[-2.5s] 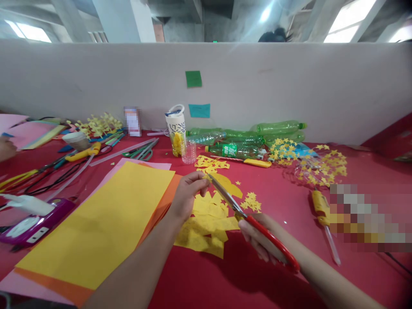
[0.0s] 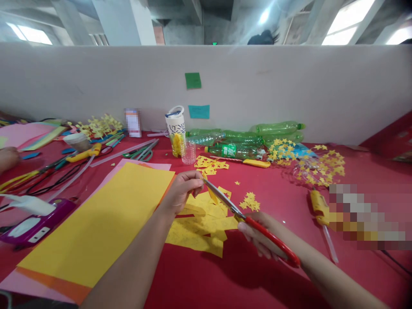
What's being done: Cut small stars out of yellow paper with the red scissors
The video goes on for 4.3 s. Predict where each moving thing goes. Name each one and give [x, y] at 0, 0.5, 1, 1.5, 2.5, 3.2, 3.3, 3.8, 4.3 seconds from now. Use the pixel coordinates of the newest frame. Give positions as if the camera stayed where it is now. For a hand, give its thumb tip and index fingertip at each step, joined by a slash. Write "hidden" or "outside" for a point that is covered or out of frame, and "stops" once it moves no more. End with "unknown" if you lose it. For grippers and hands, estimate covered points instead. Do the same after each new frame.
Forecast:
red-handled scissors: [247, 220] [245, 218] [246, 218] [245, 219] [242, 219] [253, 206] [259, 197] [269, 186] [268, 189]
yellow paper piece with several star holes: [216, 193] [215, 192] [217, 190] [218, 196] [218, 189] [258, 187] stops
small yellow paper star: hidden hidden hidden hidden hidden [206, 183] [210, 181] [244, 203] hidden
left hand: [202, 183]/[201, 187] [203, 179]/[203, 186] [205, 179]/[204, 188] [204, 180]/[203, 188] [206, 179]/[208, 189] [205, 180]/[206, 189] [207, 181]/[207, 190] [241, 202]/[237, 210] [246, 199]/[239, 201]
right hand: [233, 226]/[249, 241] [233, 222]/[247, 238] [235, 222]/[246, 239] [233, 221]/[245, 240] [231, 220]/[241, 241] [241, 205]/[246, 224] [250, 196]/[251, 215] [262, 183]/[258, 199] [254, 186]/[259, 200]

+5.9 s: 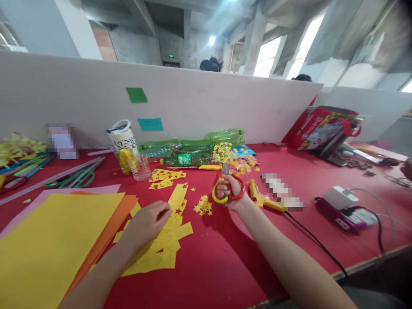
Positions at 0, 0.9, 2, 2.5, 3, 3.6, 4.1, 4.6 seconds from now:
red-handled scissors: hidden [227, 181] [206, 198] [210, 196] [209, 196] [205, 204] [201, 216] [201, 216]
yellow paper rectangle with a star hole: hidden hidden [197, 210] [193, 202] [187, 206] [159, 194] [151, 191] [153, 192]
left hand: [171, 211]/[170, 218] [185, 205]/[180, 195] [191, 222]/[197, 215] [186, 207]/[185, 204] [193, 211]/[192, 215] [172, 196]/[171, 211] [164, 193]/[165, 201] [166, 194]/[167, 203]

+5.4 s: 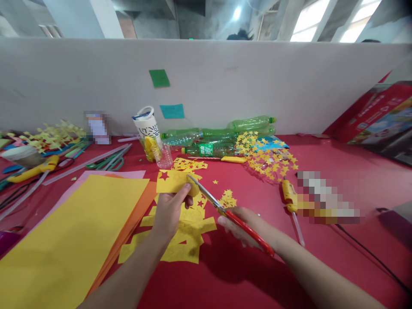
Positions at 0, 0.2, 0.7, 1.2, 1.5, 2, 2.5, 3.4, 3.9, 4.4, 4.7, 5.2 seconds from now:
right hand: [217, 223]/[231, 231] [215, 223]/[231, 231] [214, 221]/[230, 232] [213, 222]/[230, 233] [213, 221]/[230, 232] [214, 224]/[232, 230] [215, 221]/[235, 232] [215, 219]/[229, 232] [214, 222]/[230, 233] [213, 221]/[230, 230] [214, 217]/[227, 235] [214, 218]/[222, 239]

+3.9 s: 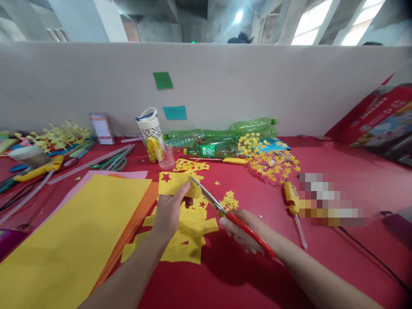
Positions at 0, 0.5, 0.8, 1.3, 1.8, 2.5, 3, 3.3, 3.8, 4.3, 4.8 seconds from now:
yellow paper rectangle with a star hole: [179, 185] [179, 184] [181, 185] [184, 188] [185, 188] [177, 176] [175, 171] [177, 172] [180, 173] stops
left hand: [189, 186]/[190, 191] [189, 186]/[190, 188] [190, 187]/[192, 197] [194, 186]/[196, 196] [194, 187]/[196, 195] [185, 182]/[184, 184] [186, 179]/[183, 184] [186, 180]/[185, 185] [187, 181]/[188, 186] stops
right hand: [216, 222]/[232, 234] [216, 221]/[232, 231] [216, 218]/[229, 236] [217, 218]/[224, 240] [215, 218]/[226, 238] [213, 220]/[229, 235] [213, 221]/[228, 234] [218, 222]/[231, 237] stops

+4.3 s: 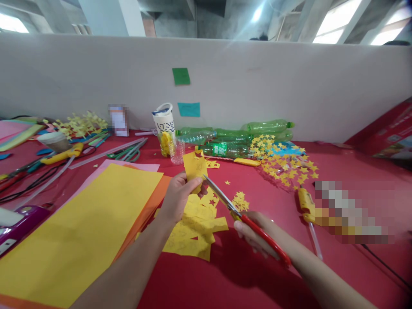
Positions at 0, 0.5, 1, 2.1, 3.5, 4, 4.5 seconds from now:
yellow paper rectangle with a star hole: [195, 170] [196, 170] [196, 170] [195, 171] [197, 179] [196, 178] [199, 166]
left hand: [202, 178]/[203, 180] [202, 179]/[204, 181] [202, 178]/[204, 181] [201, 180]/[203, 183] [209, 182]/[211, 185] [208, 181]/[211, 185] [199, 174]/[200, 175]
right hand: [230, 226]/[244, 237] [231, 225]/[244, 237] [231, 226]/[244, 236] [232, 228]/[246, 236] [229, 217]/[238, 236] [227, 219]/[241, 235] [226, 220]/[243, 233]

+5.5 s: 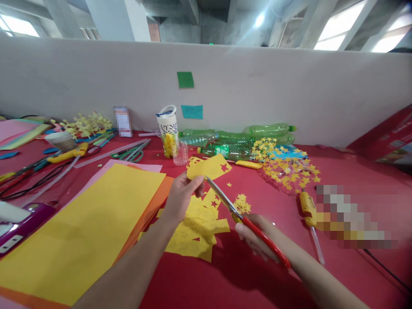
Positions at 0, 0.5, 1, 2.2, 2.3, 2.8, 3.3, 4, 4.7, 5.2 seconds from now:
yellow paper rectangle with a star hole: [209, 169] [210, 171] [210, 171] [207, 169] [203, 168] [204, 170] [204, 170] [209, 171] [210, 174] [212, 177]

